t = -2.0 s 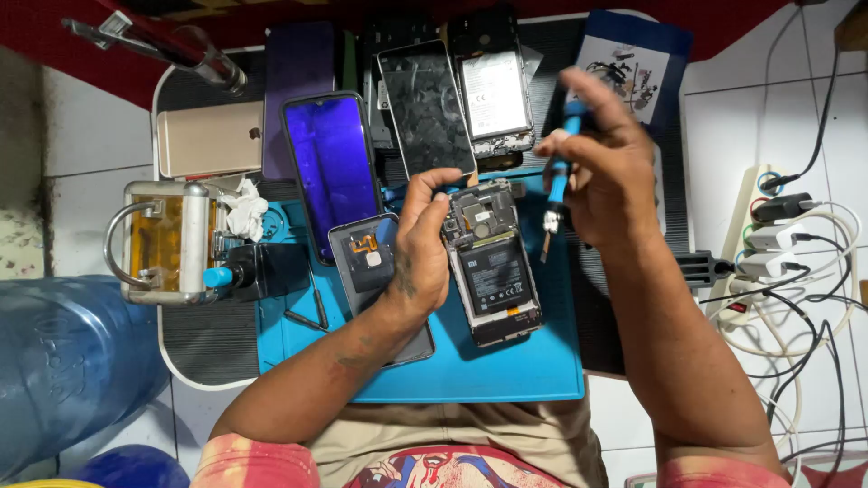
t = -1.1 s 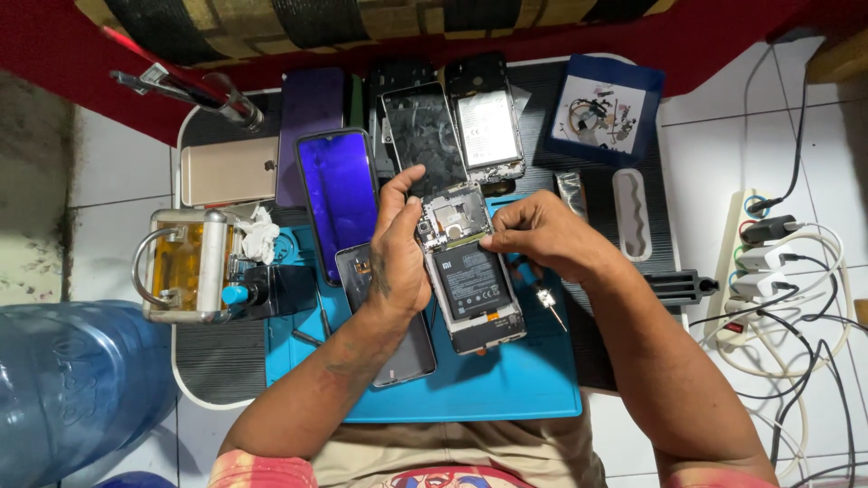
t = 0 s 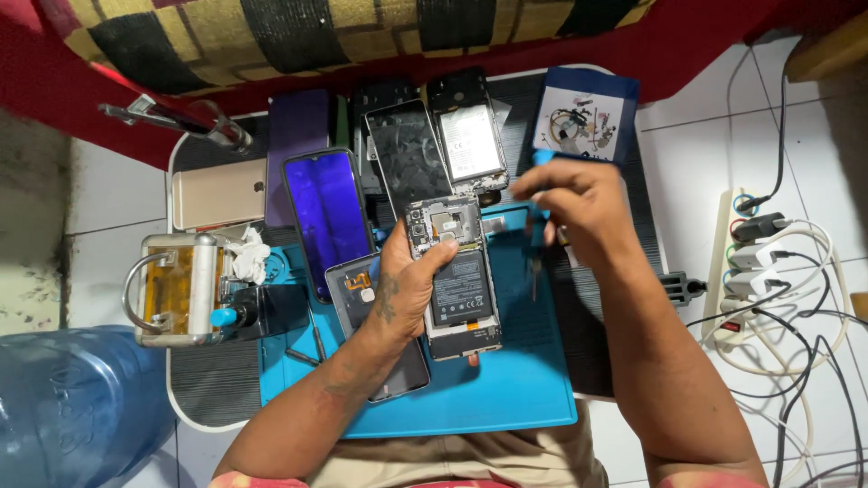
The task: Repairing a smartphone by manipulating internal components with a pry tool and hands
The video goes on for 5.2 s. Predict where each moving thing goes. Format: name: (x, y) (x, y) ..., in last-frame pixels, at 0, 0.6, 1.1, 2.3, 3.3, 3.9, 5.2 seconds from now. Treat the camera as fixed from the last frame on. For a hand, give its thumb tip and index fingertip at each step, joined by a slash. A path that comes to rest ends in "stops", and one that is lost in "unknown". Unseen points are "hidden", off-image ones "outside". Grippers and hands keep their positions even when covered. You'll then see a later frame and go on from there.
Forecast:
opened smartphone with exposed black battery: (454, 278) (461, 282) (446, 262) (434, 231) (448, 234) (458, 233) (449, 218)
blue precision screwdriver: (537, 224) (590, 190) (516, 239) (531, 261) (547, 248) (555, 231) (556, 228)
left hand: (460, 245)/(443, 222) (463, 248)/(454, 224) (430, 218)/(414, 192) (369, 218)/(370, 188) (357, 221)/(382, 206) (380, 226)/(392, 196) (345, 246)/(372, 206)
right hand: (538, 196)/(519, 181) (591, 188)/(669, 102) (512, 218)/(491, 192) (493, 246)/(499, 248) (502, 233)/(508, 235) (507, 219)/(521, 221) (513, 198)/(535, 213)

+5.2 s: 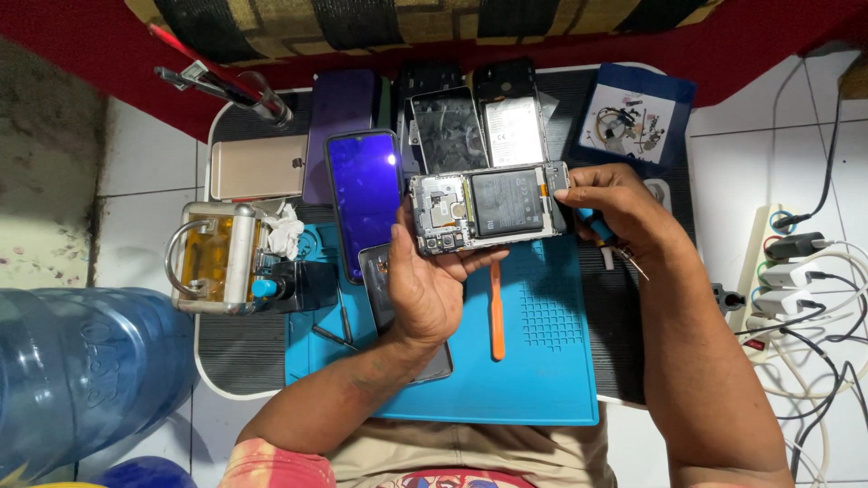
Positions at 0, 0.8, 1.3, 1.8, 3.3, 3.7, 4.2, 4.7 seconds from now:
opened smartphone with exposed black battery: (490, 207) (498, 211) (496, 218) (502, 230) (511, 290) stops
blue precision screwdriver: (597, 226) (601, 223) (602, 220) (607, 221) (591, 225) (616, 176) (580, 219) (563, 221)
left hand: (387, 227)/(414, 189) (399, 230)/(434, 197) (399, 234)/(441, 206) (390, 231)/(452, 218) (514, 271)/(526, 237) (509, 259)/(514, 230) (514, 258)/(516, 219) (512, 261)/(519, 220)
right hand: (555, 193)/(577, 210) (557, 187)/(573, 199) (561, 191)/(574, 201) (560, 195)/(569, 200) (560, 207)/(545, 203) (608, 173)/(679, 79) (590, 219)/(626, 198) (566, 219)/(602, 193)

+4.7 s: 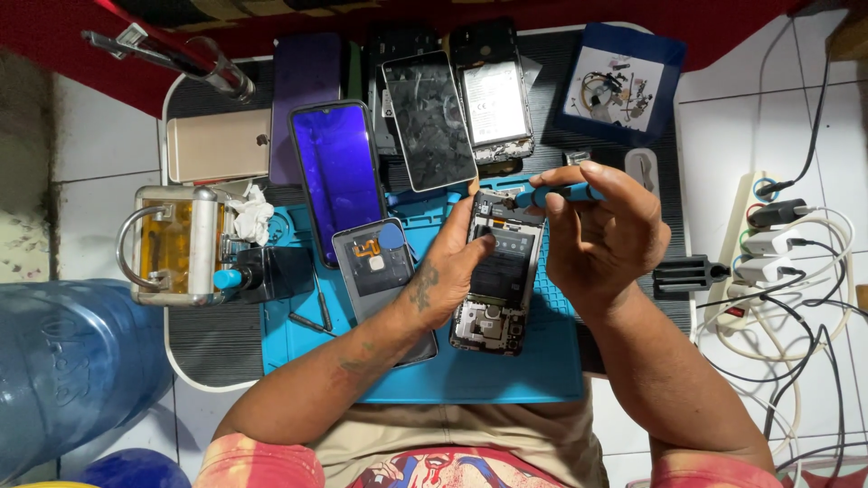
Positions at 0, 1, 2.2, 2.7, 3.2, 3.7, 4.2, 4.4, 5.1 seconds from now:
blue precision screwdriver: (549, 195) (544, 197) (534, 201) (531, 200) (533, 192) (530, 198) (498, 204) (496, 202) (502, 196)
left hand: (497, 239)/(504, 195) (498, 238)/(500, 187) (502, 235)/(498, 180) (504, 230)/(498, 175) (507, 230)/(504, 175) (513, 228)/(509, 175) (499, 218)/(493, 170) (497, 220)/(490, 171) (496, 225)/(494, 175)
right hand: (553, 193)/(591, 164) (541, 195)/(569, 169) (520, 199)/(535, 177) (523, 203)/(523, 178) (530, 194)/(522, 157) (523, 188)/(521, 144) (497, 195)/(487, 158) (502, 208)/(494, 163) (500, 202)/(497, 168)

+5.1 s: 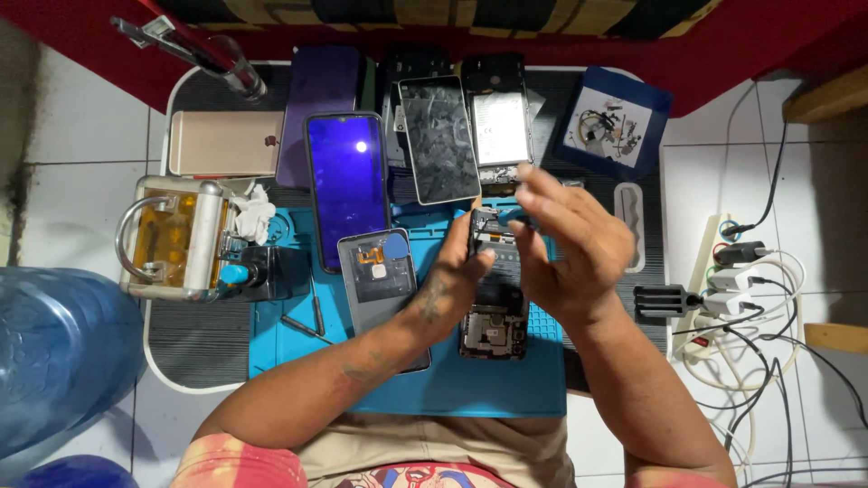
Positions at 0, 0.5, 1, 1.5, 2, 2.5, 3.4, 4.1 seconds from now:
blue precision screwdriver: (518, 217) (526, 217) (524, 215) (529, 214) (531, 218) (544, 219) stops
right hand: (515, 222)/(516, 191) (517, 216)/(518, 187) (524, 215)/(525, 190) (530, 221)/(553, 183) (527, 221)/(547, 185) (547, 229)/(585, 179) (544, 222)/(571, 182) (530, 219)/(537, 199)

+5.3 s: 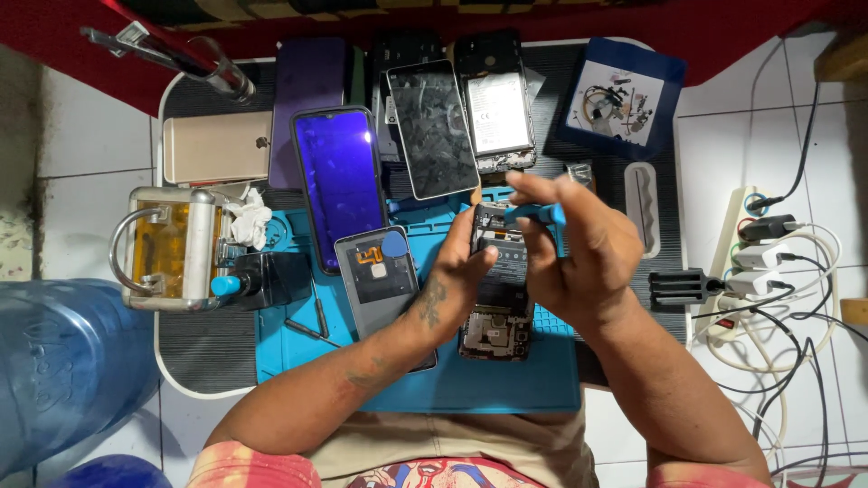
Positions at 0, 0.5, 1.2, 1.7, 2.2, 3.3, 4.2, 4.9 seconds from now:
blue precision screwdriver: (529, 214) (515, 214) (518, 214) (517, 214) (519, 217) (542, 211) (524, 214) (548, 217)
right hand: (525, 220)/(552, 177) (514, 224)/(512, 190) (528, 224)/(522, 192) (521, 226)/(518, 186) (519, 227)/(519, 195) (542, 217)/(589, 161) (523, 218)/(531, 188) (544, 217)/(566, 183)

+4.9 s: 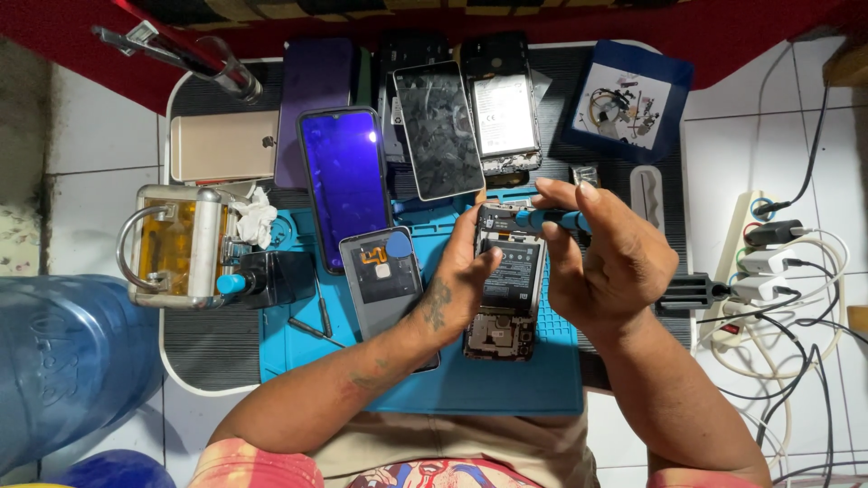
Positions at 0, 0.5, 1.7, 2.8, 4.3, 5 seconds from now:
blue precision screwdriver: (553, 220) (554, 218) (551, 218) (578, 179) (546, 199) (602, 182)
left hand: (507, 254)/(508, 200) (510, 252)/(508, 197) (509, 252)/(505, 196) (500, 249)/(517, 248) (506, 250)/(512, 264) (503, 254)/(494, 191)
right hand: (549, 220)/(572, 186) (552, 216)/(575, 182) (554, 215)/(576, 181) (597, 151)/(625, 86) (548, 182)/(558, 115) (621, 165)/(666, 89)

